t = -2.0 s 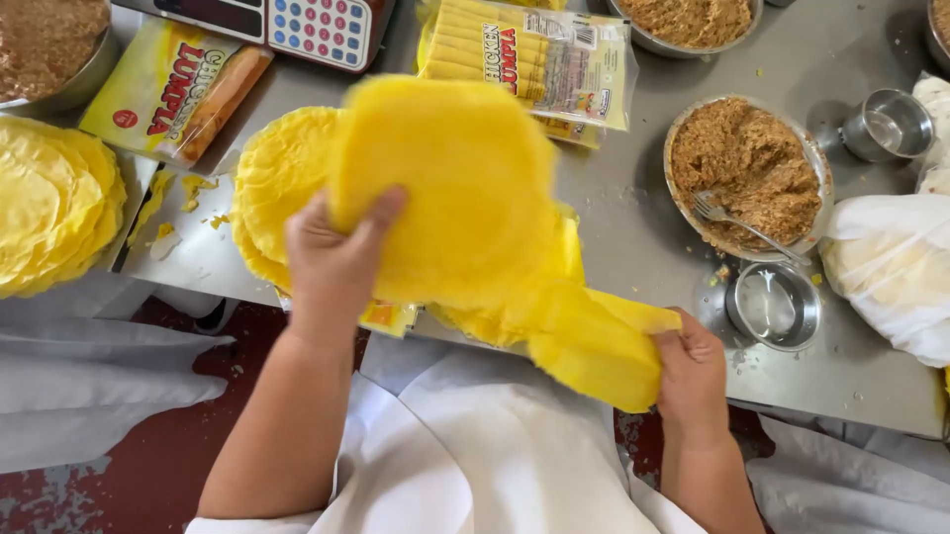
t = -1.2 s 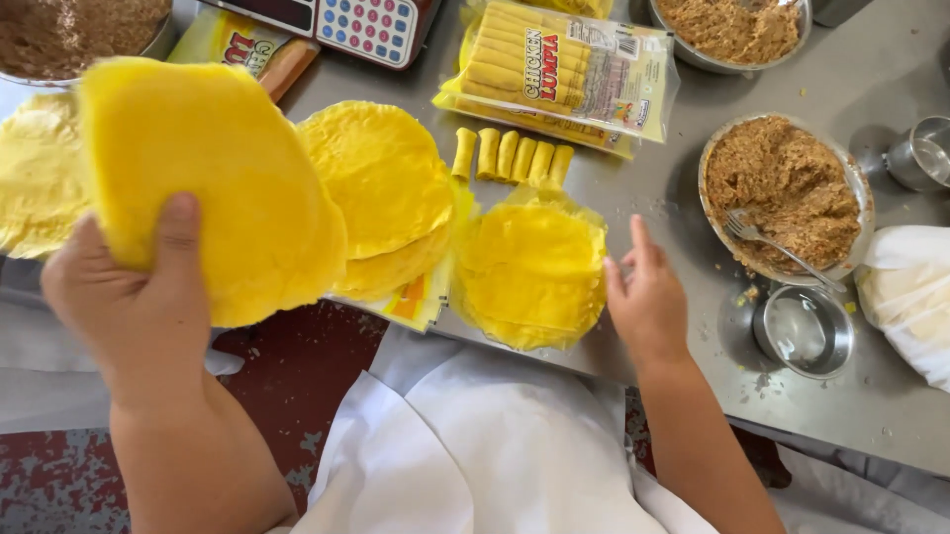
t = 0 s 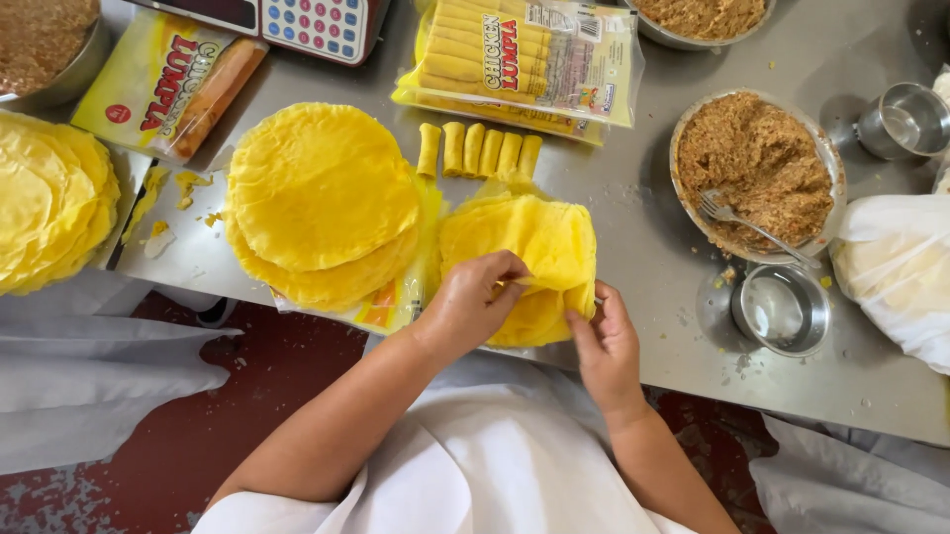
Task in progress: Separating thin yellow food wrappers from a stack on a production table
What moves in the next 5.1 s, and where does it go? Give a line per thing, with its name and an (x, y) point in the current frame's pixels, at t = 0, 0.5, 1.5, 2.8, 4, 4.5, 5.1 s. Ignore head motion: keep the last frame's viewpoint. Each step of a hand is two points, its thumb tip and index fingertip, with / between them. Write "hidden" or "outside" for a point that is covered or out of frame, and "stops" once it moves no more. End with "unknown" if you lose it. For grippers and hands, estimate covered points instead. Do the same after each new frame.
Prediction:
thin yellow layered wrapper: (522, 267) (518, 265) (539, 273) (530, 262) (541, 307) (555, 321) (633, 318)
thin yellow wrapper: hidden hidden (482, 244) (289, 198) stops
thin yellow wrapper: hidden hidden hidden hidden hidden (535, 273) (202, 148)
left hand: (519, 286)/(524, 275) (540, 313)/(538, 288) (481, 251)/(476, 244) (576, 340)/(561, 297) (528, 291)/(542, 278) (505, 285)/(512, 275) (168, 155)/(173, 147)
right hand: (575, 308)/(578, 282) (571, 303)/(562, 295) (584, 313)/(578, 272) (592, 311)/(591, 304) (585, 352)/(591, 314) (611, 312)/(604, 308) (666, 309)/(659, 297)

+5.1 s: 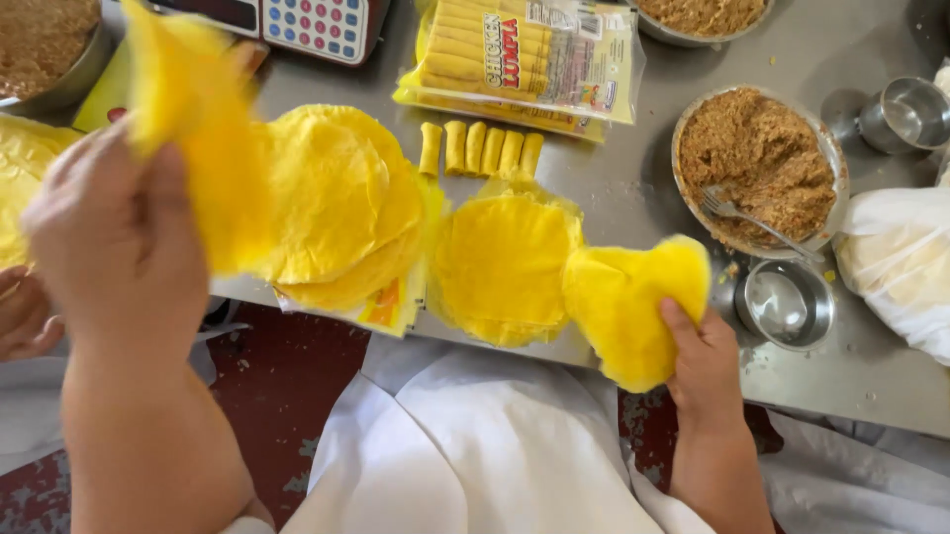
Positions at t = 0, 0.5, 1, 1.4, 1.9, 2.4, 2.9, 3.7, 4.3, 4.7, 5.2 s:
thin yellow layered wrapper: (635, 309) (515, 264) (517, 271) (524, 277) (524, 290) (524, 295) (528, 298) (535, 298) (554, 300) (582, 339) (601, 332)
thin yellow wrapper: (200, 141) (286, 182) stops
left hand: (166, 147)/(171, 139) (561, 343)/(553, 304) (544, 306)/(550, 305) (555, 335)/(558, 330) (571, 311)/(564, 301) (563, 302)/(565, 303) (560, 307)/(554, 311) (551, 328)/(564, 313) (526, 280)/(539, 272) (573, 326)/(584, 319) (524, 292)/(536, 274)
right hand: (668, 299)/(662, 287) (586, 277)/(568, 261) (586, 305)/(582, 279) (596, 301)/(590, 290) (585, 302)/(585, 292) (577, 315)/(584, 304) (576, 316)/(586, 302) (597, 322)/(598, 306) (633, 345)/(617, 337) (603, 329)/(608, 300) (665, 334)/(635, 339)

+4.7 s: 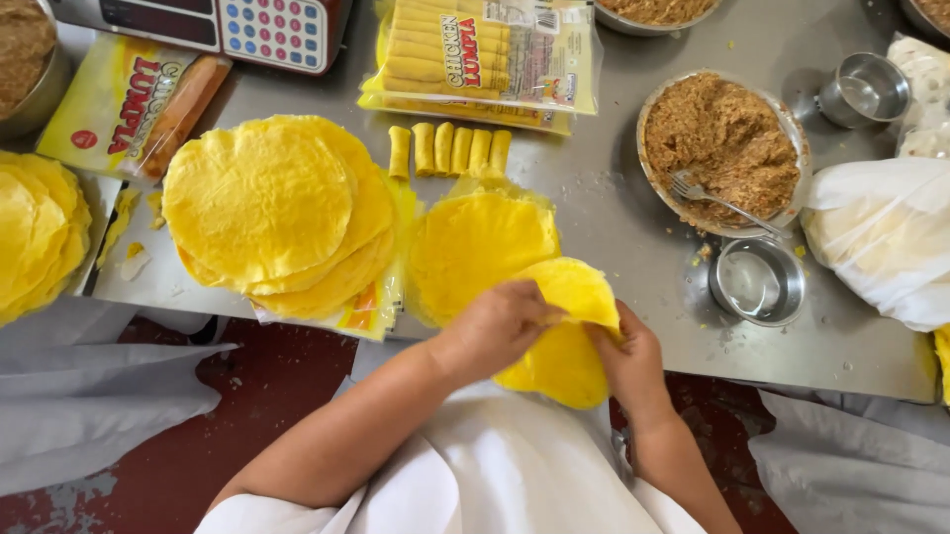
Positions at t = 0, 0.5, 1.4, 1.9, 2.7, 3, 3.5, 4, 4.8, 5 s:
thin yellow layered wrapper: (564, 334) (583, 326) (721, 327) (510, 269) (507, 263) (510, 263) (515, 261) (518, 270) (527, 282) (524, 284)
thin yellow layered wrapper: hidden (519, 305) (406, 123) (260, 200) stops
left hand: (552, 322)/(563, 314) (505, 292)/(515, 274) (465, 141)/(463, 167) (434, 215)/(436, 193) (549, 327)/(547, 314) (532, 304)/(531, 303) (545, 307)/(541, 307) (515, 289)/(507, 288) (551, 315)/(554, 311) (538, 312)/(547, 310)
right hand: (584, 323)/(587, 294) (645, 324)/(618, 330) (763, 317)/(735, 296) (601, 262)/(582, 248) (561, 320)/(557, 315) (565, 319)/(560, 320) (565, 317)/(561, 316) (569, 308)/(565, 295) (546, 325)/(570, 300) (557, 314)/(559, 299)

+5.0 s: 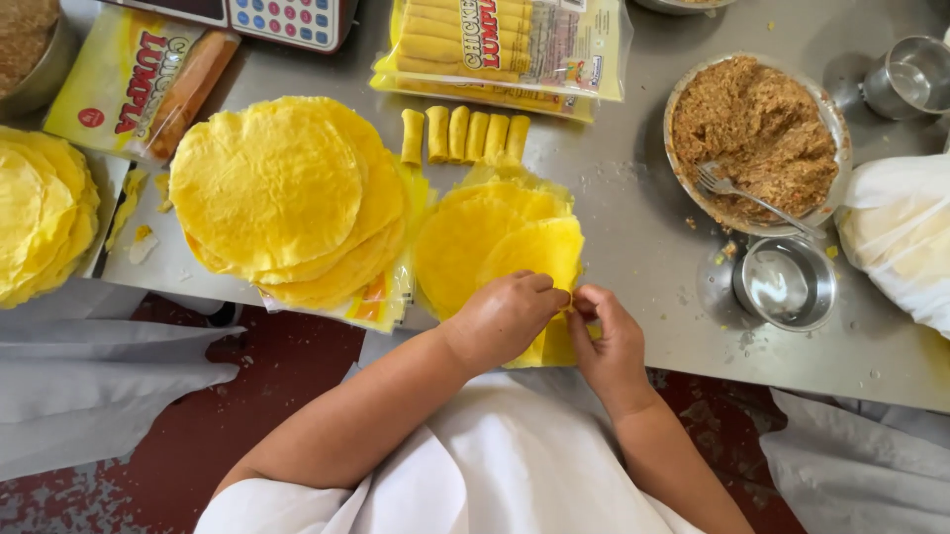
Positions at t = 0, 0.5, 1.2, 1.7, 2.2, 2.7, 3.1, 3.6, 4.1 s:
thin yellow layered wrapper: (537, 279) (544, 306) (558, 308) (561, 310) (597, 287) (685, 306) (566, 283) (493, 280) (485, 270)
thin yellow wrapper: hidden hidden hidden hidden (507, 263) (437, 256) (161, 267) outside outside
left hand: (551, 308)/(560, 307) (536, 303)/(539, 295) (518, 293)/(527, 289) (526, 278)/(547, 261) (484, 232)/(492, 227) (363, 227)/(381, 227) (95, 255)/(103, 215) (500, 271)/(496, 235) (515, 300)/(513, 280)
right hand: (570, 311)/(573, 295) (582, 321)/(563, 314) (633, 300)/(611, 279) (630, 336)/(627, 316) (656, 284)/(647, 292) (760, 298)/(743, 275) (623, 254)/(620, 249) (562, 279)/(531, 278) (549, 281)/(542, 281)

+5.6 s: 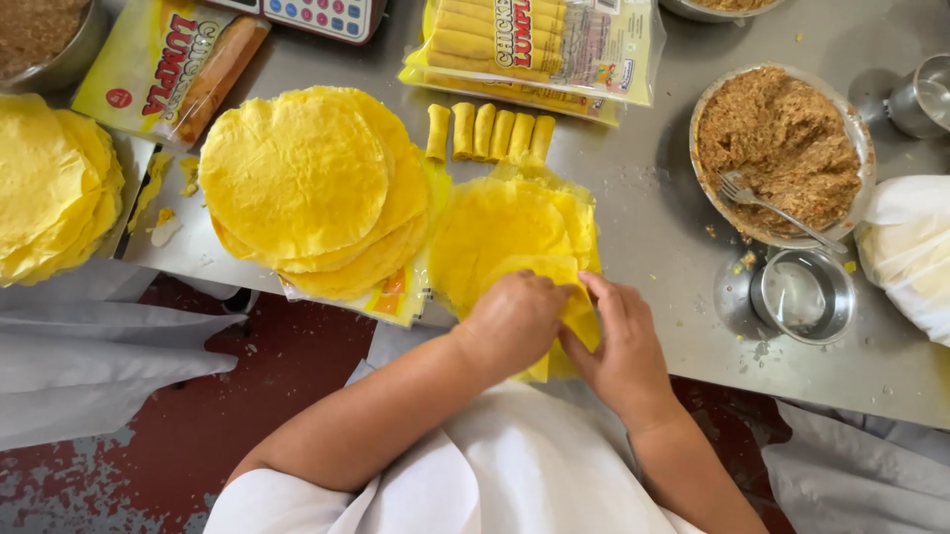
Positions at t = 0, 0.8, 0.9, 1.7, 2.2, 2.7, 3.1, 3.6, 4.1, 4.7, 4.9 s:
thin yellow layered wrapper: (542, 304) (593, 305) (585, 302) (783, 316) (509, 263) (509, 263) (509, 263) hidden hidden hidden hidden
thin yellow layered wrapper: (295, 172) (295, 172) (295, 172) (295, 172) (295, 172) (295, 174) (277, 160) (504, 268) (496, 274) (510, 275) (528, 281)
thin yellow wrapper: hidden hidden hidden (504, 165) (25, 183) stops
left hand: (556, 323)/(569, 300) (535, 256)/(538, 257) (552, 248)/(555, 253) (522, 195)/(525, 183) (442, 284)/(441, 287) (390, 219)/(378, 211) (326, 180)/(326, 173) (528, 339)/(533, 331) (555, 301)/(536, 285) (546, 299)/(537, 302) (521, 296)/(514, 297)
right hand: (560, 332)/(581, 274) (677, 293)/(653, 287) (660, 285)/(635, 284) (832, 297)/(838, 277) (599, 255)/(611, 221) (586, 272)/(582, 250) (567, 281)/(559, 260) (594, 271)/(586, 261) (563, 282)/(561, 277) (577, 300)/(574, 299) (612, 299)/(603, 298)

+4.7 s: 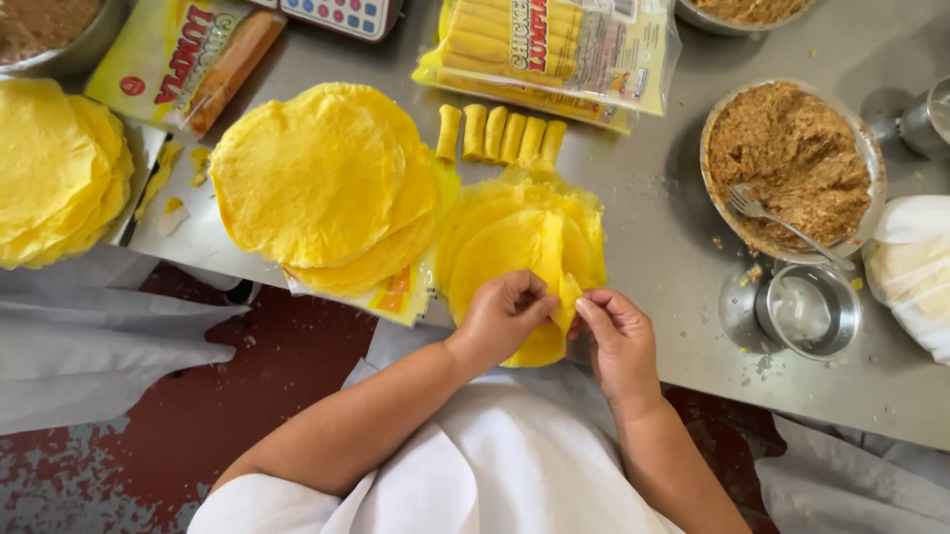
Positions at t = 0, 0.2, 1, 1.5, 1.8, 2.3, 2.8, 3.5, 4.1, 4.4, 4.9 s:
thin yellow layered wrapper: (517, 274) (534, 282) (537, 329) (597, 307) (688, 325) (496, 268) (505, 257) (525, 289) (570, 340) (580, 337) (619, 357)
thin yellow wrapper: hidden hidden hidden (514, 291) (339, 254) (327, 166) (339, 167) stops
left hand: (552, 300)/(542, 303) (526, 296)/(519, 297) (523, 288)/(532, 267) (509, 246)/(509, 243) (280, 199)/(282, 194) (335, 210)/(321, 181) (553, 310)/(550, 283) (555, 316)/(559, 315) (540, 297)/(549, 286) (596, 344)/(609, 336) (585, 317)/(586, 308)
right hand: (583, 303)/(579, 302) (617, 304)/(609, 303) (586, 346)/(565, 315) (653, 302)/(642, 319) (763, 304)/(750, 306) (521, 205)/(502, 170) (578, 289)/(580, 279) (568, 348)/(589, 302) (633, 353)/(620, 341) (601, 340)/(616, 315) (687, 362)/(672, 335)

